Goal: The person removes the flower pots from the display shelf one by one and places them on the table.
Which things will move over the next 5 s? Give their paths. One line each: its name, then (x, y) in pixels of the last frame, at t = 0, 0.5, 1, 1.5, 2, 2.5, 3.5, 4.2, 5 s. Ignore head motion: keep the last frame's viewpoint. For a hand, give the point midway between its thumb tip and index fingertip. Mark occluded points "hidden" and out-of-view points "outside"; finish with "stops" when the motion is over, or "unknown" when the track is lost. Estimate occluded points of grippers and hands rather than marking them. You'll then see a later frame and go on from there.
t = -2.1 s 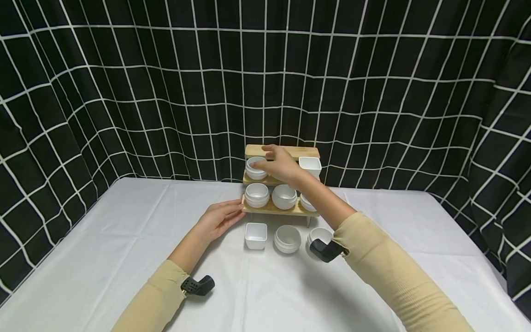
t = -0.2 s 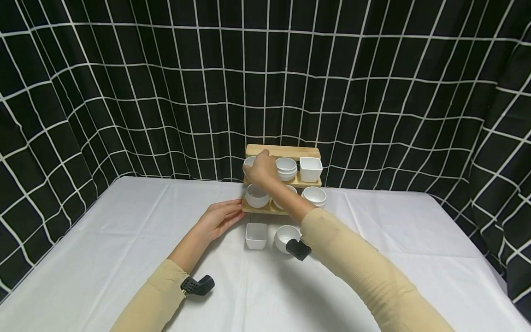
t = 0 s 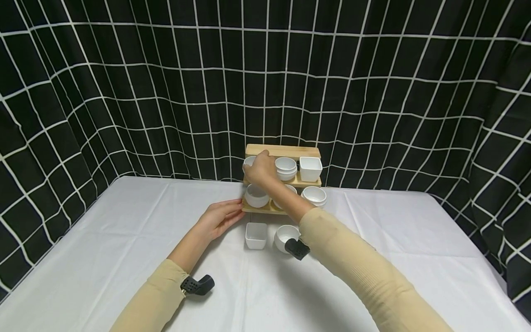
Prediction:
round white ceramic flower pot: (253, 168) (252, 167) (251, 165) (253, 160) (255, 155) (266, 150) (275, 147) (285, 146) (299, 147)
right hand: (268, 161) (267, 161) (265, 160) (265, 155) (268, 150) (277, 146) (285, 143) (295, 143) (309, 144)

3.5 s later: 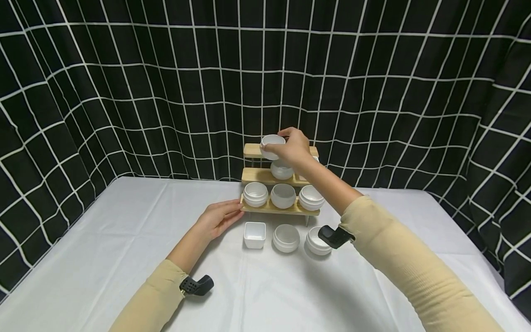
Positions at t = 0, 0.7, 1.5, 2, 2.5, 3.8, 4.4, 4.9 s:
round white ceramic flower pot: (273, 147) (283, 146) (297, 146) (309, 149) (319, 159) (339, 185) (347, 197) (351, 209)
right hand: (283, 143) (293, 142) (307, 143) (316, 146) (326, 155) (343, 179) (349, 190) (354, 200)

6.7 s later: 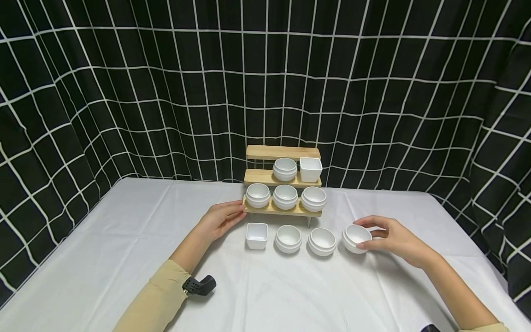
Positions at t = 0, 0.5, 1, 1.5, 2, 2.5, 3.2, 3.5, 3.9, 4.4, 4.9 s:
right hand: (359, 227) (358, 233) (359, 236) (360, 234) (364, 229) (368, 224) (371, 219) (371, 217) (366, 213) (358, 206) (352, 198)

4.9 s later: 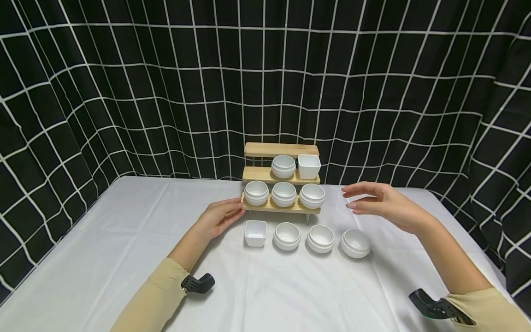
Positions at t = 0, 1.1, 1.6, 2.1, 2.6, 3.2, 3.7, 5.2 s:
right hand: (351, 195) (333, 176) (325, 169) (318, 164) (310, 159) (300, 157) (298, 157) (294, 152)

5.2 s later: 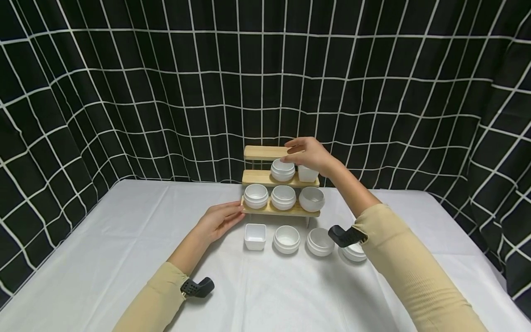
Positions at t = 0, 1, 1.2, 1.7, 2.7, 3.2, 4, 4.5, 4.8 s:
round white ceramic flower pot: (283, 170) (280, 171) (279, 171) (277, 171) (275, 172) (274, 171) (273, 165) stops
right hand: (293, 154) (287, 164) (286, 166) (285, 168) (282, 169) (279, 167) (279, 160) stops

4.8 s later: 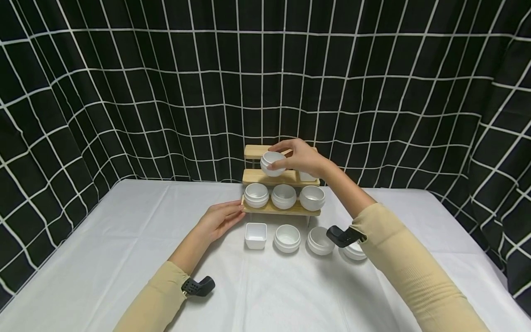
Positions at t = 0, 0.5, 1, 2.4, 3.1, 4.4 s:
round white ceramic flower pot: (273, 164) (273, 167) (276, 172) (273, 192) (268, 205) (251, 237)
right hand: (281, 160) (282, 164) (284, 168) (281, 185) (277, 199) (262, 228)

